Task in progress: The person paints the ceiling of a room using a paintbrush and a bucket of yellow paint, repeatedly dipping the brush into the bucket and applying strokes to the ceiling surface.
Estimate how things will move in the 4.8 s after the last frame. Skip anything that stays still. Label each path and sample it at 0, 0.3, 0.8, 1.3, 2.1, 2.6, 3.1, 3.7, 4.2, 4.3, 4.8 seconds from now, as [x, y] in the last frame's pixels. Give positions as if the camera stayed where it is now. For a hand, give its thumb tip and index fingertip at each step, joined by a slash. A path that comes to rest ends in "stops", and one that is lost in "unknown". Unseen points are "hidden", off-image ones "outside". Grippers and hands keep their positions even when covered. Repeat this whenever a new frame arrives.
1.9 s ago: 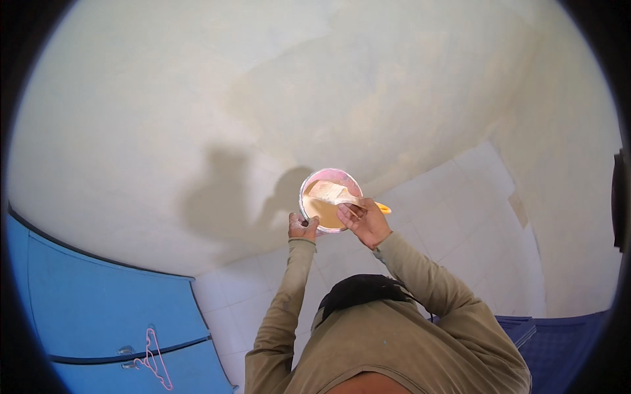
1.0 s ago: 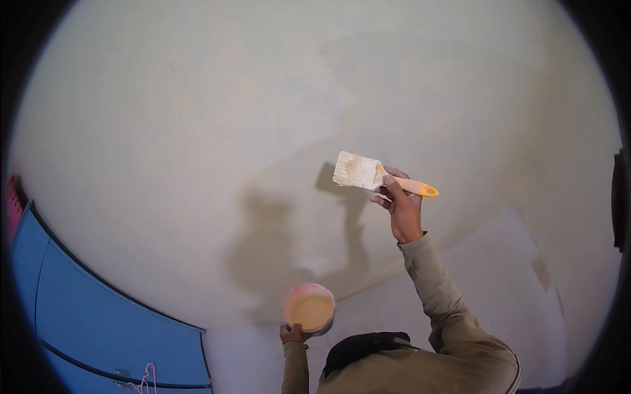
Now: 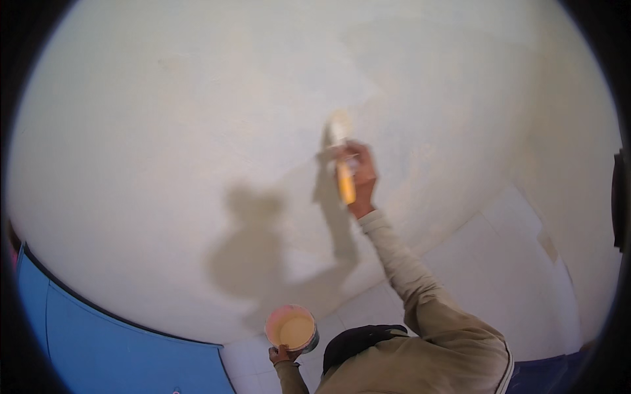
small pink paint bucket: [293, 331] [289, 331] [276, 333] [288, 335] [345, 332] [447, 343] [568, 286] [582, 209] [578, 175] [573, 171] [583, 189]
paintbrush with yellow handle: [342, 158] [282, 183] [247, 211] [389, 121] [482, 66] hidden hidden hidden hidden hidden hidden
left hand: [282, 345]/[279, 347] [278, 345]/[276, 347] [268, 348]/[266, 348] [281, 352]/[277, 354] [330, 358]/[323, 356] [435, 378]/[425, 380] [571, 315]/[563, 320] [591, 227]/[587, 232] [586, 186]/[584, 190] [581, 185]/[579, 189] [590, 203]/[588, 210]
right hand: [337, 158]/[340, 144] [280, 193]/[275, 185] [243, 214]/[236, 203] [383, 124]/[385, 113] [480, 70]/[482, 58] unknown

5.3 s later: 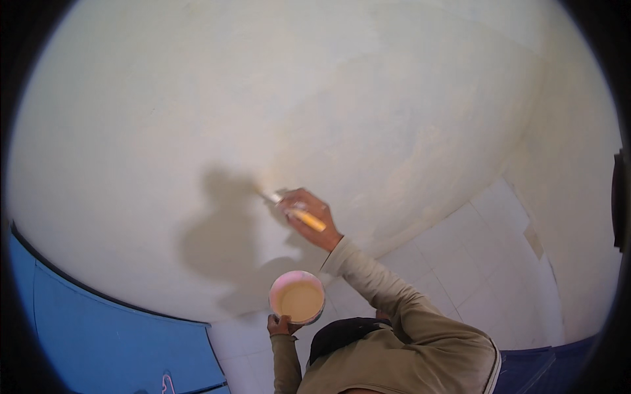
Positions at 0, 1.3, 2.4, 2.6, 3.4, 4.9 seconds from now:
small pink paint bucket: [297, 297] [313, 288] [311, 285] [310, 287] [296, 300] [225, 307]
paintbrush with yellow handle: [291, 208] [310, 277] [317, 276] [341, 269] [326, 131] [240, 124]
left hand: [285, 315]/[280, 318] [305, 308]/[297, 310] [305, 302]/[296, 306] [303, 305]/[293, 308] [289, 315]/[283, 320] [218, 319]/[216, 321]
right hand: [292, 213]/[289, 202] [309, 283]/[309, 274] [317, 280]/[313, 272] [347, 264]/[342, 262] [330, 129]/[332, 118] [238, 127]/[237, 120]

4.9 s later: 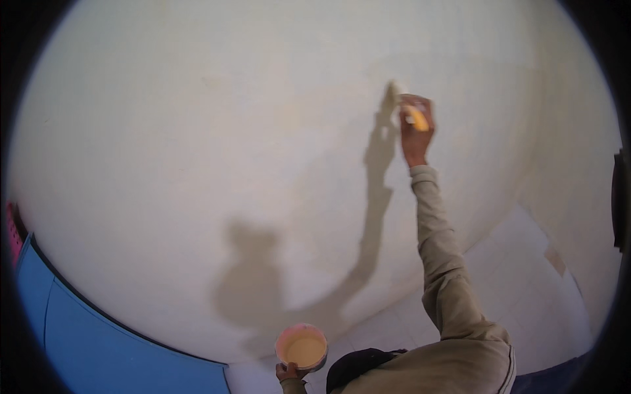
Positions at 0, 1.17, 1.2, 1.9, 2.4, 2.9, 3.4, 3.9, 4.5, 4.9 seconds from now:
small pink paint bucket: [302, 348] [325, 361] [323, 361] [387, 307] [448, 279] [471, 269] [520, 219] [493, 234] [470, 260] [470, 273]
paintbrush with yellow handle: [407, 105] [430, 127] [442, 126] [477, 130] [488, 93] [507, 78] [531, 197] [505, 223] [515, 131] [528, 63]
left hand: [292, 363]/[288, 365] [312, 375]/[307, 377] [312, 375]/[307, 377] [380, 321]/[375, 326] [446, 298]/[439, 305] [471, 288]/[464, 297] [523, 238]/[519, 243] [495, 254]/[486, 261] [466, 282]/[461, 290] [469, 293]/[462, 301]
right hand: [402, 109]/[404, 100] [424, 129]/[424, 121] [440, 125]/[440, 118] [475, 130]/[475, 125] [487, 97]/[488, 91] [506, 80]/[505, 71] [534, 198]/[528, 199] [509, 226]/[501, 226] [520, 132]/[514, 128] [527, 64]/[525, 60]

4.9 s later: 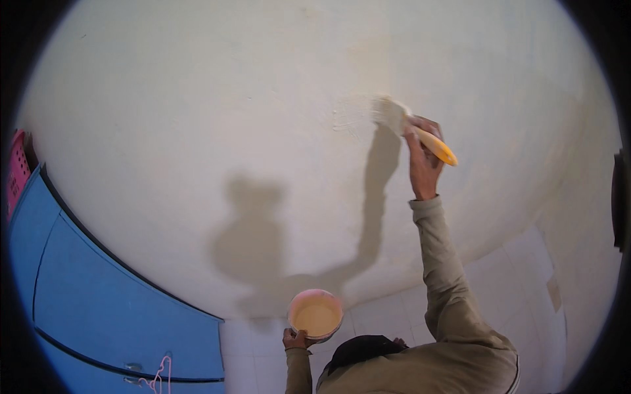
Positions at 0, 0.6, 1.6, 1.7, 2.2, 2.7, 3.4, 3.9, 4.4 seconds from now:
small pink paint bucket: [315, 315] [316, 306] [318, 304] [319, 302] [308, 312] [279, 314] [278, 307] [269, 308] [271, 312]
paintbrush with yellow handle: [413, 128] [316, 93] [422, 103] [385, 116] [419, 126] [303, 170] [305, 184] [323, 181] [393, 153]
left hand: [303, 329]/[297, 333] [304, 321]/[296, 326] [308, 323]/[300, 327] [309, 320]/[302, 324] [298, 332]/[293, 334] [265, 330]/[259, 334] [263, 322]/[258, 323] [255, 324]/[249, 327] [257, 326]/[253, 328]
right hand: [411, 130]/[410, 122] [309, 99]/[308, 90] [417, 103]/[417, 96] [382, 116]/[384, 108] [411, 125]/[410, 121] [301, 175]/[298, 168] [302, 193]/[300, 184] [320, 181]/[325, 170] [390, 154]/[388, 149]

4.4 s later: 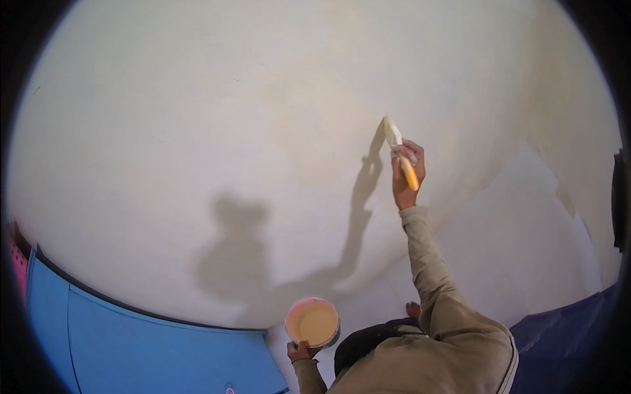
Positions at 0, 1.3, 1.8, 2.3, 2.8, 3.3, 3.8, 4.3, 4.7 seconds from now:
paintbrush with yellow handle: [400, 153] [384, 83] [272, 183] [292, 158] [457, 107] [268, 207] [300, 215] [408, 172] [354, 210]
right hand: [397, 154]/[395, 149] [381, 86]/[379, 80] [270, 191]/[265, 183] [287, 160]/[282, 148] [448, 107]/[448, 102] [270, 212]/[263, 205] [300, 219]/[292, 211] [401, 175]/[404, 166] [354, 213]/[350, 208]

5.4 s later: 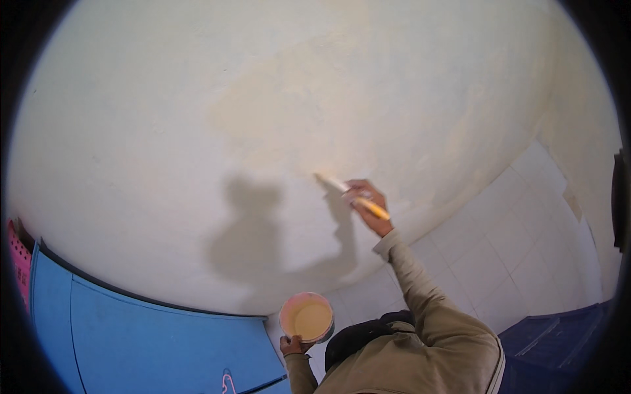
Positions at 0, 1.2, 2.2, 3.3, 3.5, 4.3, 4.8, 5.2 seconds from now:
small pink paint bucket: [307, 318] [311, 304] [313, 310] [323, 309] [322, 310] [322, 307] stops
paintbrush with yellow handle: [352, 195] [359, 182] [362, 197] [345, 205] [319, 223] [313, 212] [339, 181] [336, 164]
left hand: [296, 335]/[291, 338] [301, 324]/[296, 329] [302, 328]/[297, 332] [315, 328]/[310, 332] [315, 329]/[310, 333] [315, 326]/[310, 330] stops
right hand: [352, 200]/[347, 195] [355, 184]/[359, 172] [361, 202]/[358, 199] [345, 204]/[345, 197] [321, 225]/[318, 216] [316, 211]/[312, 208] [338, 182]/[336, 176] [335, 166]/[332, 162]

